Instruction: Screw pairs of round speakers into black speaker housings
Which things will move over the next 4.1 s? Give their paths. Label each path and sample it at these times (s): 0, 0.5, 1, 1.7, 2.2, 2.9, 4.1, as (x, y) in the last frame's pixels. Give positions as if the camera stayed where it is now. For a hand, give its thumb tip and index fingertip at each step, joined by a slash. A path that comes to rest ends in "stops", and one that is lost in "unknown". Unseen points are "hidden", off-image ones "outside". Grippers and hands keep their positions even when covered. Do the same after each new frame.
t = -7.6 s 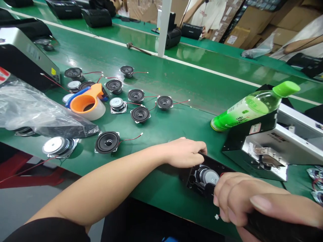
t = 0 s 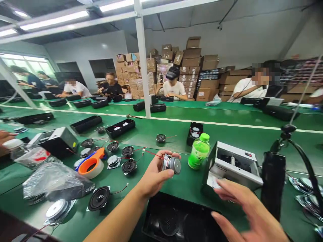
round speaker with red wire: (172, 164) (186, 191) (199, 201) (203, 233) (195, 230) (192, 223) hidden
round speaker with red wire: (160, 139) (160, 139) (160, 139) (172, 137) (166, 148) (154, 170) (155, 178)
left hand: (175, 172)/(171, 155) (191, 211)/(190, 172) (181, 203)/(182, 163) (176, 137)/(171, 134) unknown

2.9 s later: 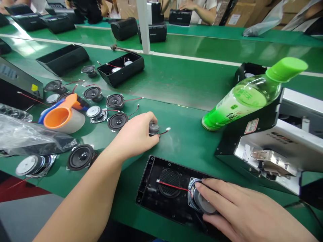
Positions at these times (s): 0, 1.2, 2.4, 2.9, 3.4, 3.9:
round speaker with red wire: (152, 128) (154, 138) (176, 190) stops
left hand: (155, 135)/(156, 126) (154, 134)/(164, 137) (162, 189)/(179, 184) (165, 192)/(179, 182) (167, 195)/(179, 182) (172, 192)/(177, 181)
right hand: (212, 214)/(197, 189) (185, 188)/(190, 188) (209, 207)/(193, 203) (215, 210)/(192, 200) (219, 213)/(191, 201) (218, 207)/(197, 206)

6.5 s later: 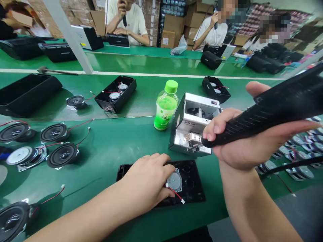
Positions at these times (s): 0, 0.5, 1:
left hand: (172, 193)/(172, 176) (164, 189)/(168, 180) (164, 193)/(169, 182)

